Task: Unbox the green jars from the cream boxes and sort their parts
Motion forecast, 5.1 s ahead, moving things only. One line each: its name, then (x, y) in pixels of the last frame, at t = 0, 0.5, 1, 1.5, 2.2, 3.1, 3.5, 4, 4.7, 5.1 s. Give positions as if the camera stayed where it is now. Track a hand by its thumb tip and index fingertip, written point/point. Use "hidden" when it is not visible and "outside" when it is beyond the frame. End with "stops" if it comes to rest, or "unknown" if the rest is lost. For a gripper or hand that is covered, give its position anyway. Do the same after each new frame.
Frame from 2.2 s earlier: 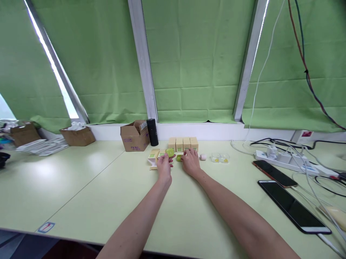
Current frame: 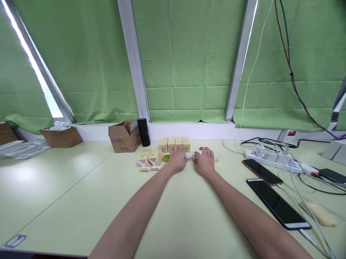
cream box with green label: (187, 146) (187, 146) (187, 146) (187, 146) (187, 146) (187, 146) (187, 146) (186, 146) (187, 146) (185, 156)
left hand: (186, 160)/(187, 154) (190, 159)/(190, 156) (181, 162)/(183, 159) (185, 159)/(182, 159) (179, 161)/(179, 159) (178, 170)/(180, 162) (183, 189)/(185, 178) stops
right hand: (197, 161)/(195, 156) (199, 159)/(198, 157) (199, 161)/(197, 153) (198, 159)/(197, 153) (199, 159)/(197, 153) (200, 155)/(198, 151) (199, 150)/(196, 148) (192, 148)/(188, 142) (192, 145)/(191, 141) (189, 156)/(192, 148)

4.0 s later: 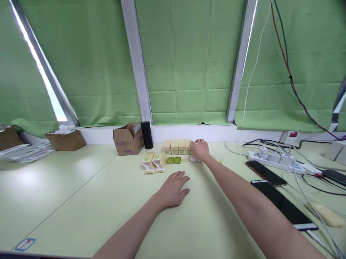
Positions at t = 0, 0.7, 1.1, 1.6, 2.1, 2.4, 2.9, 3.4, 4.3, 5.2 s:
cream box with green label: (189, 148) (190, 148) (190, 157) (193, 171) (193, 172) (194, 172) (193, 172) (192, 172) (191, 166) (194, 169)
left hand: (188, 191)/(189, 179) (188, 191)/(189, 179) (188, 189)/(190, 180) (180, 178)/(182, 176) (183, 174)/(187, 167) (184, 176)/(187, 172) (187, 179)/(185, 167) (191, 178)/(188, 168) (185, 173)/(190, 167) (189, 175)/(192, 166)
right hand: (195, 149)/(192, 143) (195, 147)/(194, 143) (194, 157)/(196, 149) (197, 175)/(197, 162) (199, 176)/(199, 165) (203, 172)/(200, 165) (205, 170)/(201, 164) (203, 169)/(200, 166) (198, 176)/(197, 160) (197, 173)/(198, 160)

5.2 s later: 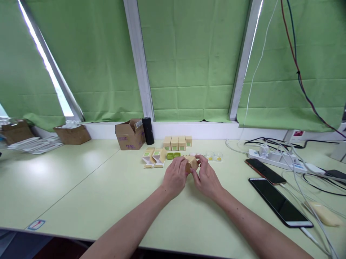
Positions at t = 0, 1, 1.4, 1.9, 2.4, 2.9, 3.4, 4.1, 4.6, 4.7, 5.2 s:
cream box with green label: (191, 164) (190, 164) (190, 164) (188, 165) (188, 164) (185, 162) (180, 156) (181, 156) (184, 160) (185, 160) (193, 157)
green jar lid with white inner pot: hidden hidden (188, 164) (188, 165) (192, 166) (197, 162) (198, 166) (195, 171) stops
clear outer jar: hidden hidden hidden hidden hidden (195, 164) (196, 168) (195, 176) stops
left hand: (186, 171)/(189, 161) (186, 172)/(192, 159) (184, 173)/(188, 155) (184, 172)/(186, 156) (186, 173)/(192, 158) (182, 169)/(186, 153) (179, 160)/(174, 147) (175, 155)/(174, 151) (179, 157)/(181, 154) (180, 157)/(183, 154) (186, 165)/(186, 152)
right hand: (194, 168)/(195, 156) (198, 171)/(188, 166) (204, 163)/(197, 158) (198, 166)/(194, 162) (196, 165)/(196, 169) (202, 157)/(203, 160) (200, 159)/(201, 164) (197, 166)/(197, 169) (193, 163)/(192, 162) (192, 164)/(191, 162) (198, 158)/(195, 160)

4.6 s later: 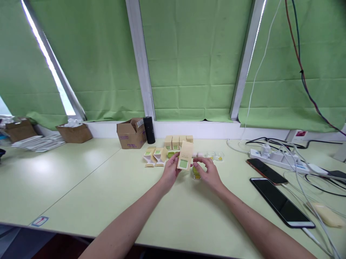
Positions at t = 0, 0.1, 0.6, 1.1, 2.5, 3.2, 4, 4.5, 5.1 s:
cream box with green label: (185, 159) (186, 159) (194, 157) (192, 158) (193, 157) (193, 158) (195, 163) (194, 160) (194, 166)
left hand: (180, 156)/(182, 153) (181, 156)/(184, 153) (187, 165)/(187, 151) (190, 165)/(189, 154) (191, 167)/(189, 156) (191, 166)/(187, 156) (188, 165)/(188, 155) (189, 162)/(186, 161) (183, 166)/(186, 168)
right hand: (194, 163)/(193, 161) (193, 163)/(192, 162) (199, 157)/(196, 160) (197, 159)/(194, 160) (197, 159)/(197, 158) (196, 159)/(193, 160) (197, 158)/(196, 159) (198, 159)/(195, 159) (204, 157)/(202, 159)

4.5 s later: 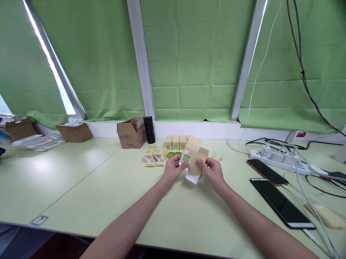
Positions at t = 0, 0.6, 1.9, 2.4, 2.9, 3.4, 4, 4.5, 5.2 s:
cream box with green label: (194, 160) (194, 166) (155, 168) (155, 171) stops
green jar lid with white inner pot: (198, 171) (198, 171) (198, 171) (198, 171) (198, 171) (198, 170) (194, 161) stops
clear outer jar: (198, 176) (198, 176) (198, 176) (198, 176) (198, 176) (197, 176) (194, 166) stops
left hand: (190, 162)/(187, 161) (184, 166)/(187, 168) (155, 171)/(145, 176) (153, 170)/(146, 178) (178, 168)/(180, 161) (197, 177)/(198, 168) (191, 161)/(190, 161) (187, 159)/(191, 162) (188, 161)/(190, 161)
right hand: (198, 159)/(195, 159) (204, 157)/(203, 159) (204, 159)/(202, 161) (203, 159)/(201, 162) (204, 160)/(201, 161) (203, 162)/(200, 162) (196, 162)/(193, 162) (201, 159)/(196, 163) (200, 159)/(197, 161)

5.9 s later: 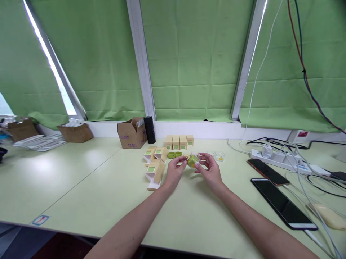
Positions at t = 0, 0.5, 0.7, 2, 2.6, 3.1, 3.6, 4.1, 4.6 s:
green jar lid with white inner pot: (191, 163) (190, 163) (190, 163) (182, 158) (184, 161) (184, 161) (185, 161) (189, 166) (192, 162)
clear outer jar: (195, 160) (194, 162) (194, 163) (198, 163) (221, 161) (221, 160) (220, 158) (223, 162) (223, 162)
left hand: (188, 160)/(188, 159) (187, 160)/(186, 160) (186, 160)/(186, 161) (178, 154)/(176, 157) (181, 156)/(178, 159) (182, 156)/(179, 160) (182, 159)/(181, 162) (187, 166)/(185, 166) (185, 158)/(186, 164)
right hand: (195, 164)/(200, 154) (193, 168)/(198, 154) (192, 169)/(197, 155) (199, 167)/(201, 152) (226, 164)/(220, 156) (228, 164)/(224, 156) (222, 160)/(217, 150) (198, 169)/(189, 163) (197, 166)/(193, 159)

